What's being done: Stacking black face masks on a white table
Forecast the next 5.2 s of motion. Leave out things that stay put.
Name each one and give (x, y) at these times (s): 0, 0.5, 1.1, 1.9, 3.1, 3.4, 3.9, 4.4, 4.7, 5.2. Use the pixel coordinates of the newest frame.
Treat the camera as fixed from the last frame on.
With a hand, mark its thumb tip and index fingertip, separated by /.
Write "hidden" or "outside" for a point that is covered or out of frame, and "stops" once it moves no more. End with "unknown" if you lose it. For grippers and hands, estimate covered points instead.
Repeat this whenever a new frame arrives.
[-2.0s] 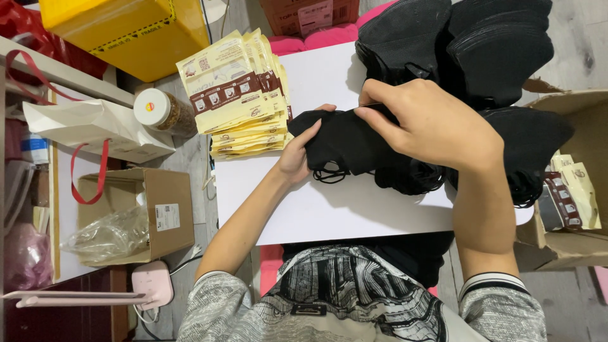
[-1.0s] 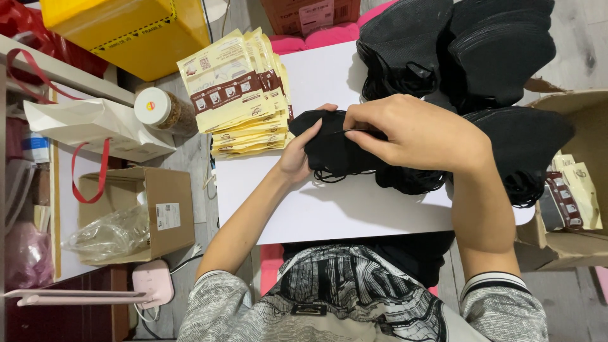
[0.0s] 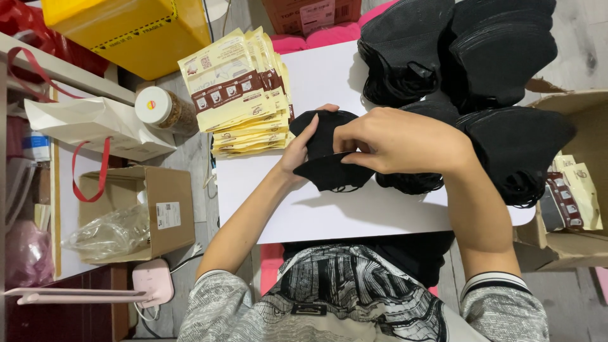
small stack of black face masks: (321, 131) (318, 131) (321, 125) (334, 148) stops
black face mask: (335, 171) (331, 166) (333, 150) (335, 150) hidden hidden hidden hidden hidden hidden
left hand: (318, 116)/(338, 107) (317, 119)/(340, 111) (295, 111)/(343, 111) (323, 123)/(346, 117) (289, 118)/(344, 126) (301, 121)/(343, 126) (310, 127)/(342, 125) (311, 120)/(337, 123) stops
right hand: (350, 159)/(342, 158) (339, 154)/(345, 147) (347, 133)/(360, 129) (348, 128)/(363, 124) (365, 142)/(373, 144) (364, 140)/(370, 141) (359, 140)/(363, 138) (361, 138)/(367, 136) (361, 140)/(370, 137) (364, 140)/(372, 138)

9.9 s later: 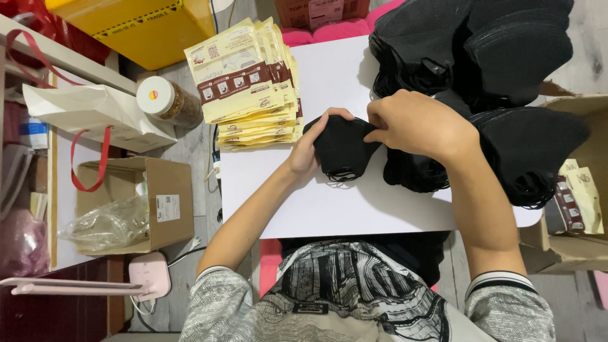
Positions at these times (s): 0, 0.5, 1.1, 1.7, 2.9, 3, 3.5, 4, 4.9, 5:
left hand: (324, 116)/(352, 122) (325, 118)/(351, 121) (327, 120)/(354, 118) (339, 124)/(358, 104) (334, 121)/(354, 122) (334, 122)/(354, 122) (325, 112)/(347, 113) (326, 108)/(348, 111) (320, 108)/(334, 110) (320, 108)/(334, 110)
right hand: (374, 139)/(379, 131) (374, 142)/(381, 135) (372, 140)/(379, 133) (375, 139)/(381, 132) (374, 131)/(376, 129) (374, 131)/(377, 129) (376, 114)/(379, 117) (404, 111)/(402, 105) (418, 114)/(412, 100) (421, 114)/(413, 99)

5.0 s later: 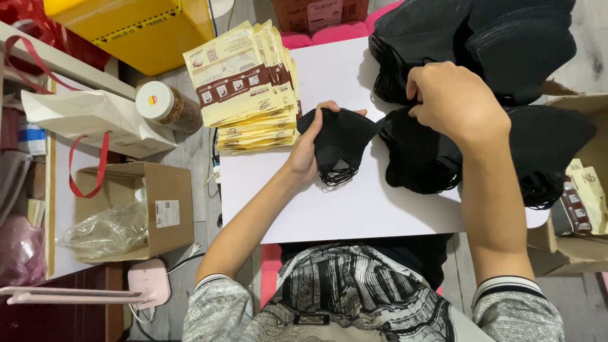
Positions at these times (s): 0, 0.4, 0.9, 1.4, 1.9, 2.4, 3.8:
right hand: (424, 115)/(415, 100) (430, 112)/(415, 103) (430, 115)/(413, 108) (427, 115)/(411, 106) (426, 113)/(416, 111) stops

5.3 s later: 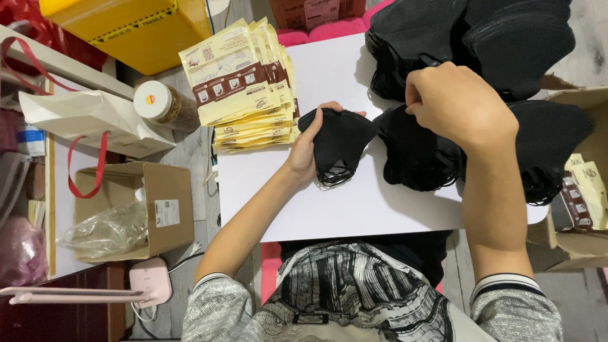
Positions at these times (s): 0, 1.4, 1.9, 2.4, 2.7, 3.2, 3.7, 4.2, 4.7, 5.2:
black face mask: (416, 139) (417, 133) (418, 125) (411, 111) (407, 108) (403, 108) (398, 108) (391, 109) (383, 113) (372, 129)
right hand: (419, 111)/(417, 109) (413, 108)/(413, 108) (412, 91)/(410, 95) (400, 73)/(422, 72) (401, 65)/(432, 84) (395, 66)/(445, 89) (393, 64)/(441, 88) (394, 66)/(427, 91) (406, 86)/(419, 91) (392, 104)/(390, 107)

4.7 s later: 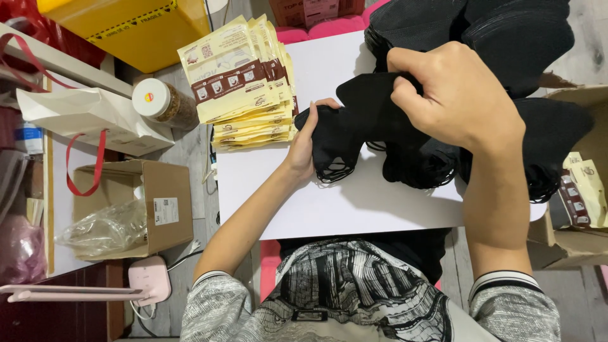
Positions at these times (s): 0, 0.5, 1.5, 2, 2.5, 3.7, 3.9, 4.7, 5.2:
small stack of black face masks: (333, 138) (329, 140) (328, 131) (325, 128) (328, 129) (331, 141) (331, 140) (330, 137) (325, 135)
black face mask: (383, 110) (372, 126) (345, 169) (337, 163) (334, 146) (332, 142) (332, 141) (331, 138) (326, 136)
left hand: (313, 103)/(336, 108) (314, 104)/(335, 107) (311, 103)/(338, 110) (306, 107)/(340, 114) (300, 106)/(345, 113) (311, 103)/(338, 109) (310, 103)/(336, 111) (305, 100)/(332, 105) (297, 99)/(326, 106)
right hand: (406, 84)/(420, 88) (391, 102)/(390, 104) (359, 147)/(344, 150) (349, 145)/(347, 138) (353, 123)/(360, 124) (355, 122)/(365, 111) (358, 121)/(370, 116) (355, 125)/(366, 114) (353, 122)/(360, 111)

